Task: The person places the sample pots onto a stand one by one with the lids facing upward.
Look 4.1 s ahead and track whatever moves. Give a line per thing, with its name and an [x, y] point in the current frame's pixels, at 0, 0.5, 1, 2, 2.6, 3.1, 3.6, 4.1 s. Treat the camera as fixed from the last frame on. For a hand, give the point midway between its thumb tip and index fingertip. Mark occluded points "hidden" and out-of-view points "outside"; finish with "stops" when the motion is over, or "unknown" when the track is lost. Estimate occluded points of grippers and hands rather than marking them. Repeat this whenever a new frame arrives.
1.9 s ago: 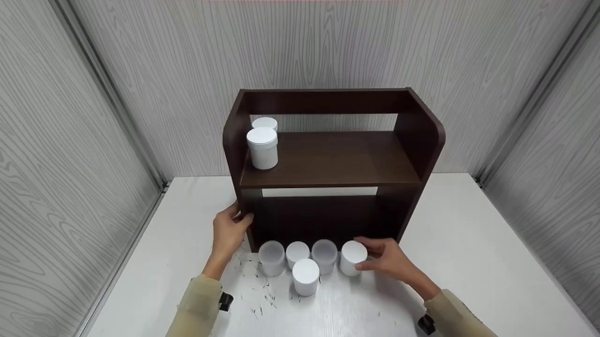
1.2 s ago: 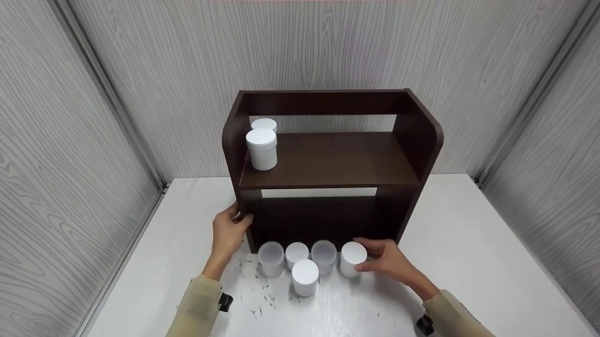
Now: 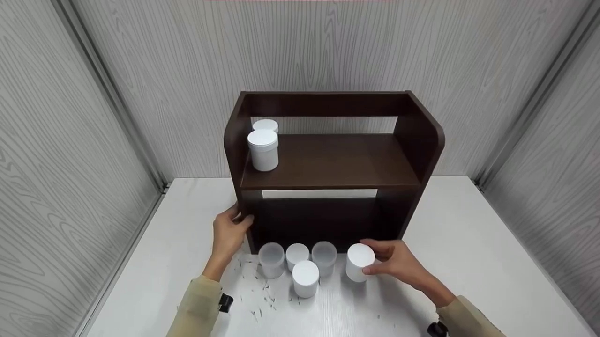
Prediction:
white lidded sample pot: [359, 261] [361, 260] [360, 255] [356, 231] [346, 205] [339, 176] [330, 152] [320, 136]
right hand: [358, 251] [359, 249] [360, 243] [355, 218] [345, 191] [338, 162] [329, 136] [318, 120]

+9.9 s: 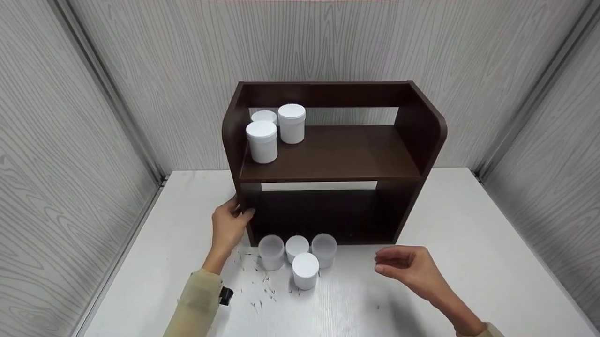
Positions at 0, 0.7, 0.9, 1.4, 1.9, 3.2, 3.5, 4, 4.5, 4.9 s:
translucent sample pot: [323, 250] [323, 250] [323, 250] [323, 250] [323, 250] [327, 252] [330, 253] [334, 255] stops
right hand: [372, 257] [362, 266] [354, 260] [339, 244] [329, 238] [326, 242] [328, 243] [333, 244] stops

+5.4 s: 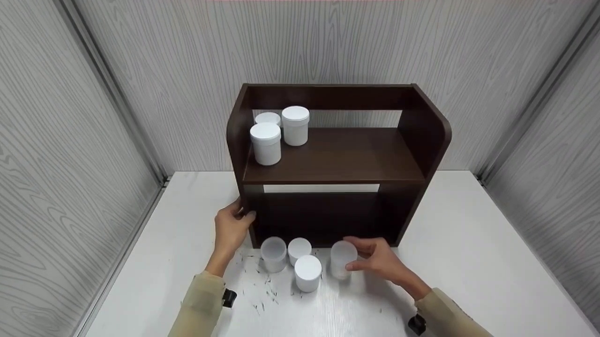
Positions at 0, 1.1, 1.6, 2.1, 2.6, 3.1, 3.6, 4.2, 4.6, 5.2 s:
translucent sample pot: [343, 259] [351, 239] [356, 222] [356, 204] [353, 175] [338, 158] [321, 151] [308, 148] [301, 147] [300, 145]
right hand: [341, 247] [350, 227] [355, 210] [355, 192] [352, 160] [337, 143] [318, 134] [304, 131] [298, 130] [296, 128]

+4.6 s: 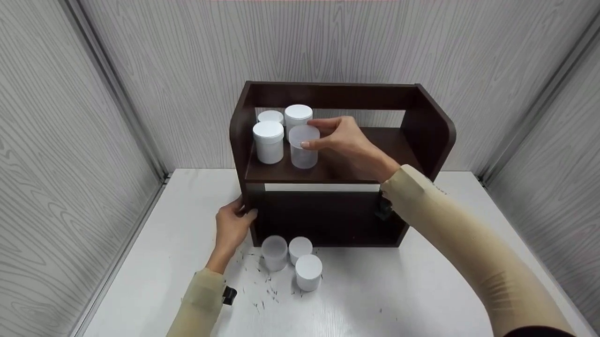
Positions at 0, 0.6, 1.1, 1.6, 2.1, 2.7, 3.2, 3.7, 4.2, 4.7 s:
right hand: [301, 129] [299, 127] [298, 127] [302, 127] [325, 139] [352, 197] [367, 240] [361, 265] [329, 267] [310, 263]

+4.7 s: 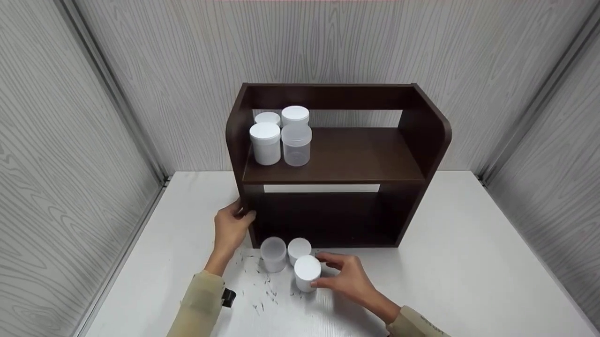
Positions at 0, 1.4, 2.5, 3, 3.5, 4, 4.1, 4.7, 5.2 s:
white lidded sample pot: [307, 273] [329, 278] [356, 281] [357, 281] [360, 272] [370, 254] [371, 250] [376, 223] [369, 184]
right hand: [309, 263] [325, 268] [354, 270] [354, 270] [358, 261] [369, 243] [371, 239] [376, 212] [368, 171]

